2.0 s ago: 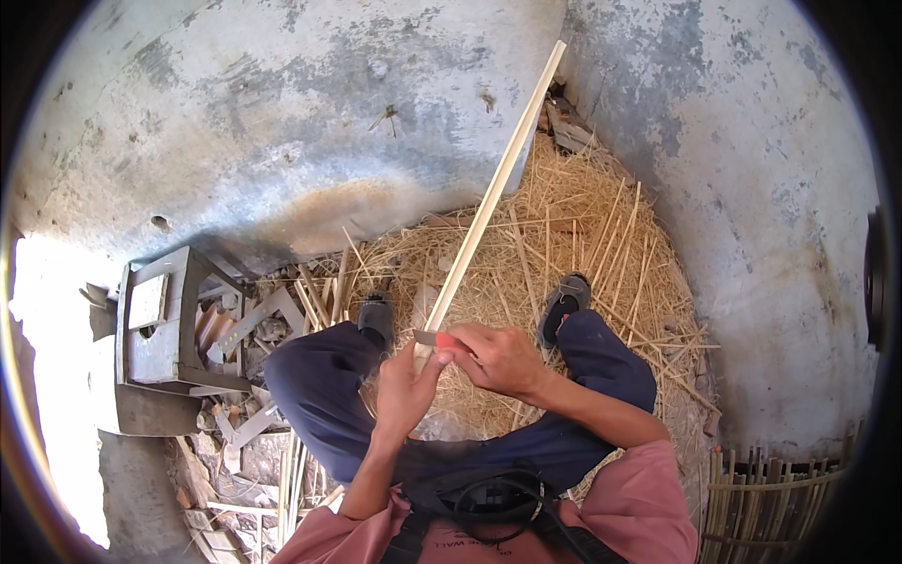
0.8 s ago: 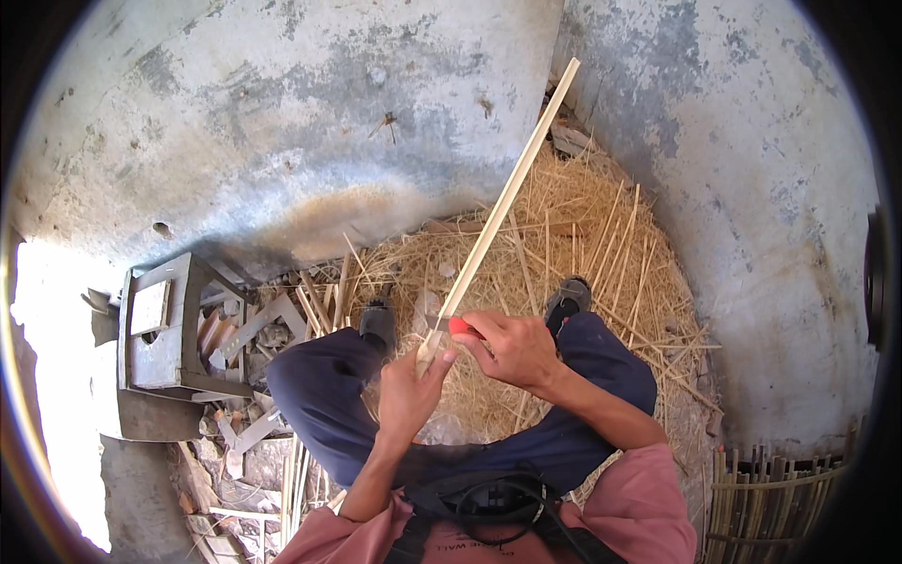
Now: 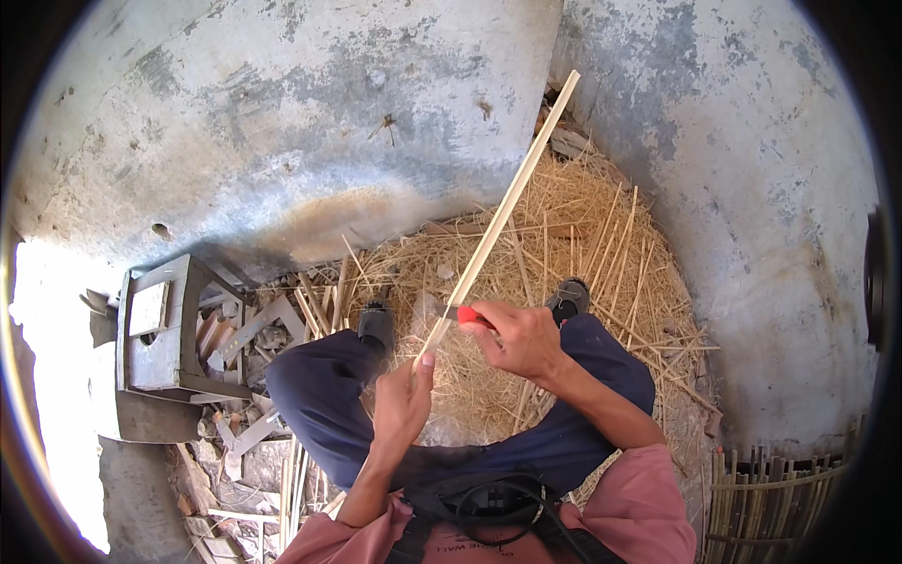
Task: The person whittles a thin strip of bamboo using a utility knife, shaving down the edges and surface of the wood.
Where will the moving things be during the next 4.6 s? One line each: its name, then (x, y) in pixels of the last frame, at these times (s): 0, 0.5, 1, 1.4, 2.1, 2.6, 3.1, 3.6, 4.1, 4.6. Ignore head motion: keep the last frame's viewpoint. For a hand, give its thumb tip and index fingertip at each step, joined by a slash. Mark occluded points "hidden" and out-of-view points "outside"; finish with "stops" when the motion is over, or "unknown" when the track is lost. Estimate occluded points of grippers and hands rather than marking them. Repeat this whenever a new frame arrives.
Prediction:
long thin bamboo strip: (496, 224) (496, 230) (486, 259) (480, 288) (441, 231) (493, 197) (504, 195) (496, 199) (492, 205) (490, 226)
red-handled utility knife: (468, 316) (480, 297) (499, 264) (529, 226) (562, 215) (460, 346) (450, 353) (450, 343) (452, 339) (476, 298)
left hand: (427, 356)/(425, 382) (422, 367)/(419, 390) (414, 385)/(412, 412) (407, 410)/(405, 429) (385, 380)/(399, 390) (434, 369)/(435, 342) (444, 367)/(438, 367) (444, 358)/(434, 364) (430, 360)/(433, 361) (421, 376)/(430, 368)
right hand: (466, 324)/(473, 309) (477, 309)/(483, 294) (499, 270)/(502, 261) (530, 228)/(529, 218) (558, 223)/(557, 217) (456, 362)/(457, 338) (448, 366)/(447, 343) (451, 356)/(451, 336) (452, 352)/(455, 333) (470, 312)/(476, 296)

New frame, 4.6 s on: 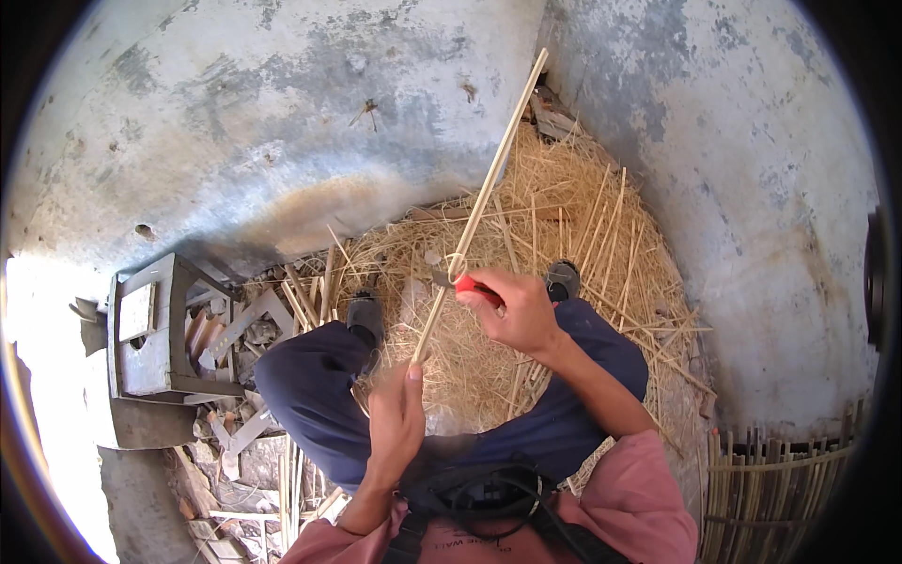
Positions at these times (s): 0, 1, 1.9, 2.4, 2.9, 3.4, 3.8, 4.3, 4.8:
long thin bamboo strip: (478, 210) (460, 277) (422, 232) (496, 182) (516, 181) (513, 177) (512, 175) (507, 174) (490, 161)
red-handled utility knife: (465, 285) (505, 202) (506, 289) (518, 268) (465, 351) (460, 354) (460, 352) (457, 348) (456, 324)
left hand: (411, 367)/(420, 358) (400, 419)/(413, 411) (379, 389)/(385, 384) (429, 365)/(423, 342) (461, 378)/(425, 339) (461, 372)/(425, 345) (457, 368)/(426, 348) (456, 362)/(426, 349) (443, 343)/(421, 334)
right hand: (459, 299)/(465, 283) (502, 209)/(504, 204) (509, 295)/(510, 283) (509, 284)/(504, 271) (460, 366)/(461, 343) (454, 369)/(453, 343) (453, 367)/(454, 344) (452, 362)/(456, 340) (455, 339)/(457, 316)

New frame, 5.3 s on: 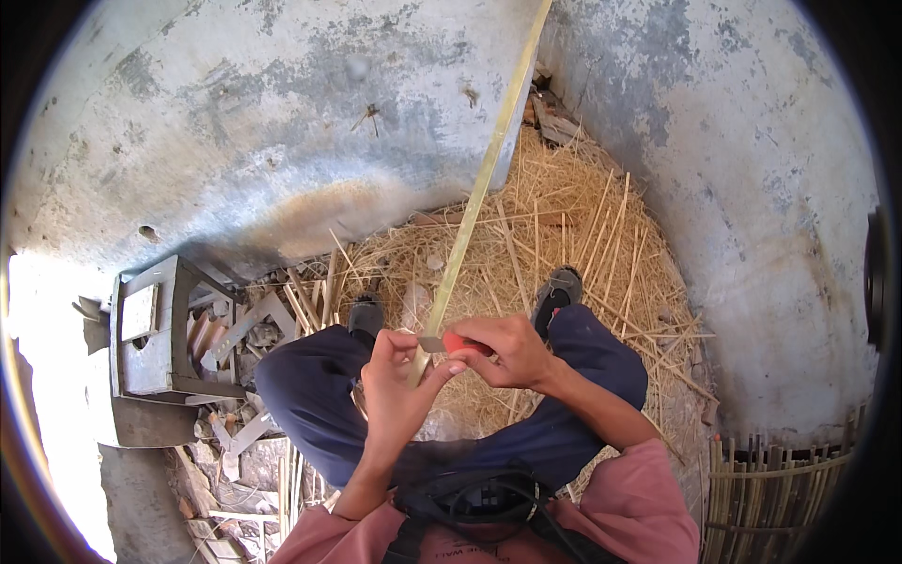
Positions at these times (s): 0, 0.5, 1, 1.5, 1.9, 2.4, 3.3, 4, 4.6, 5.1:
long thin bamboo strip: (486, 172) (479, 174) (480, 172) (486, 174) (485, 169) (483, 168) (484, 167) (480, 185) (485, 253) (477, 286)
red-handled utility knife: (454, 341) (452, 339) (454, 333) (451, 344) (452, 338) (454, 336) (452, 331) (464, 307) (519, 233) (586, 157)
left hand: (452, 359)/(417, 347) (448, 351)/(410, 347) (447, 352)/(411, 347) (452, 356)/(414, 347) (447, 349)/(413, 348) (446, 354)/(410, 336) (441, 346)/(412, 343) (436, 354)/(417, 347) (427, 400)/(409, 396) (411, 429)/(396, 426)
right hand: (454, 354)/(451, 332) (452, 351)/(452, 331) (453, 349)/(452, 327) (450, 357)/(450, 335) (447, 354)/(448, 328) (452, 351)/(451, 328) (449, 345)/(452, 323) (459, 318)/(464, 297) (514, 239)/(518, 229) (580, 158)/(577, 154)

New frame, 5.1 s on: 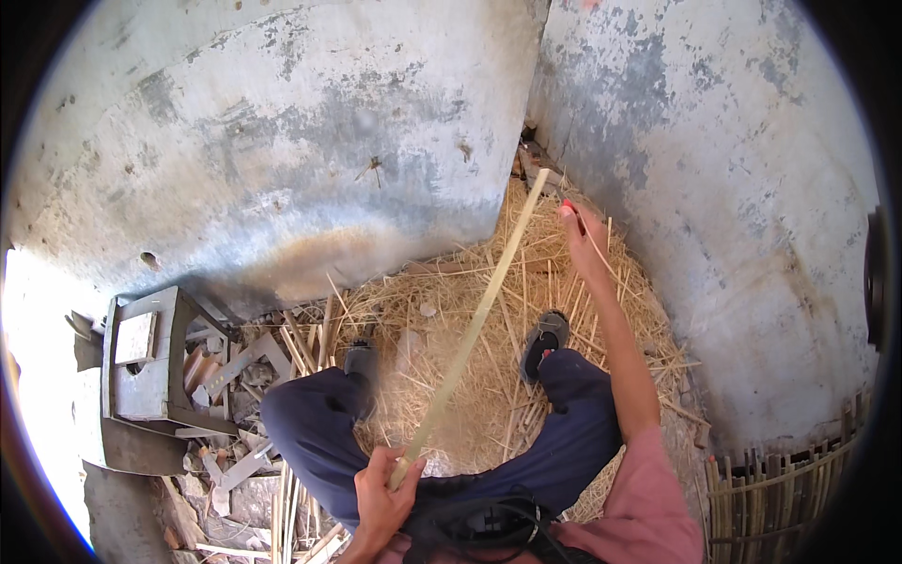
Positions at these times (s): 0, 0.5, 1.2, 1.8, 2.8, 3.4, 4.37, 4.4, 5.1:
long thin bamboo strip: (474, 327) (424, 270) (474, 240) (493, 219) (485, 224) (480, 220) stops
red-handled utility knife: (568, 207) (484, 356) (468, 341) (449, 388) (450, 377) (450, 375) (441, 381) stops
left hand: (415, 460)/(400, 458) (391, 421)/(373, 417) (436, 405)/(412, 382) (462, 406)/(425, 365) (455, 391)/(442, 369) (456, 395)/(426, 351) (441, 388)/(422, 360) (442, 387)/(422, 360) (434, 385)/(417, 363)
right hand: (563, 209)/(560, 205) (482, 358)/(488, 349) (466, 354)/(466, 344) (445, 405)/(443, 380) (443, 391)/(443, 369) stops

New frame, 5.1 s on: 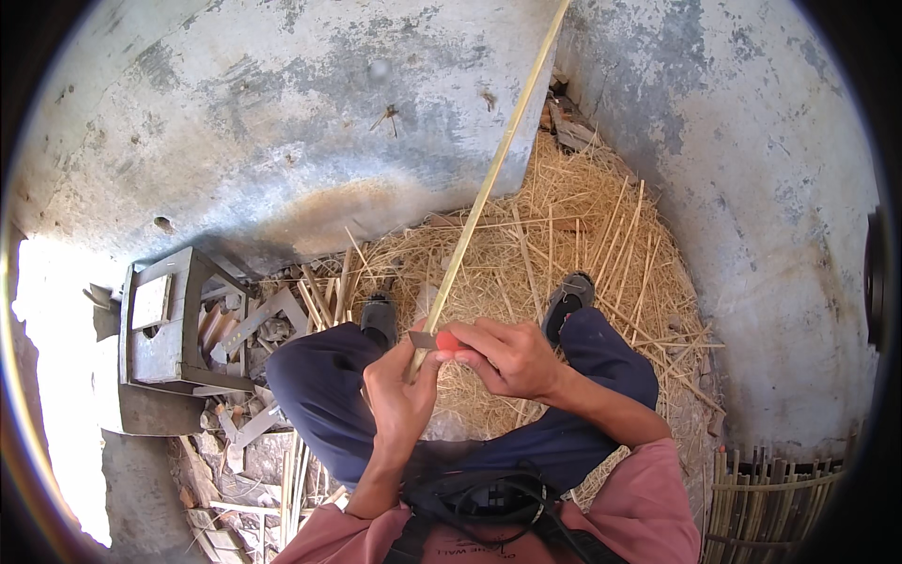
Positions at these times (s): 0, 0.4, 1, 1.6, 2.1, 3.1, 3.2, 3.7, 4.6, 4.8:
long thin bamboo strip: (495, 169) (501, 170) (502, 170) (494, 181) (489, 195) (481, 257) (477, 271) (452, 261) (480, 257) (483, 257)
red-handled utility knife: (447, 341) (446, 337) (450, 329) (457, 320) (461, 310) (519, 222) (528, 216) (587, 188) (572, 225) (573, 227)
left hand: (443, 349)/(426, 324) (441, 343)/(425, 331) (445, 337)/(427, 346) (444, 348)/(424, 330) (427, 352)/(419, 339) (414, 400)/(408, 388) (410, 407)/(404, 397) (380, 405)/(396, 405) (394, 397)/(423, 419) (395, 396)/(425, 415)
right hand: (459, 356)/(450, 327) (454, 355)/(449, 322) (454, 348)/(454, 317) (467, 332)/(464, 305) (469, 323)/(463, 294) (526, 234)/(526, 216) (533, 223)/(530, 204) (585, 193)/(581, 187) (552, 231)/(538, 216) (552, 233)/(537, 216)

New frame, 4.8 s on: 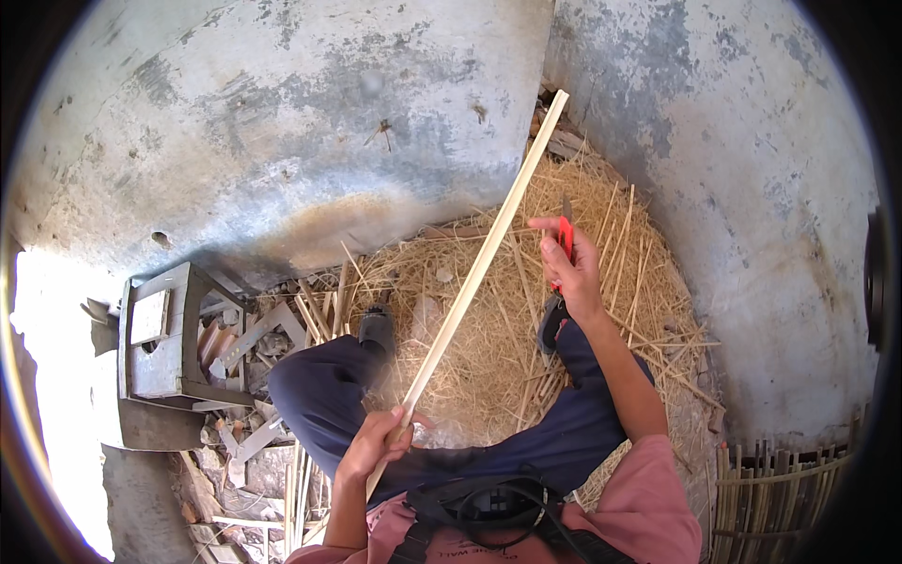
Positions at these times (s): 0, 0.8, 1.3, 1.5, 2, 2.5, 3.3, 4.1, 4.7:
long thin bamboo strip: (479, 266) (486, 186) (495, 186) (491, 184) (490, 186) (482, 186) (470, 183) (478, 180) (468, 179)
red-handled utility knife: (565, 234) (458, 360) (455, 367) (453, 364) (453, 363) (453, 359) (450, 352) (451, 346) (451, 335)
left hand: (397, 404)/(427, 422) (445, 386)/(404, 353) (454, 382)/(410, 359) (451, 378)/(415, 363) (452, 376)/(417, 362) (451, 371)/(415, 364) (444, 364)/(413, 362) (441, 358)/(409, 362) (437, 355)/(407, 358)
right hand: (545, 240)/(531, 225) (454, 378)/(448, 352) (451, 381)/(448, 360) (450, 378)/(448, 357) (451, 377)/(446, 357) (451, 373)/(447, 349) (448, 364)/(444, 341) (448, 360)/(443, 333) (456, 343)/(448, 318)

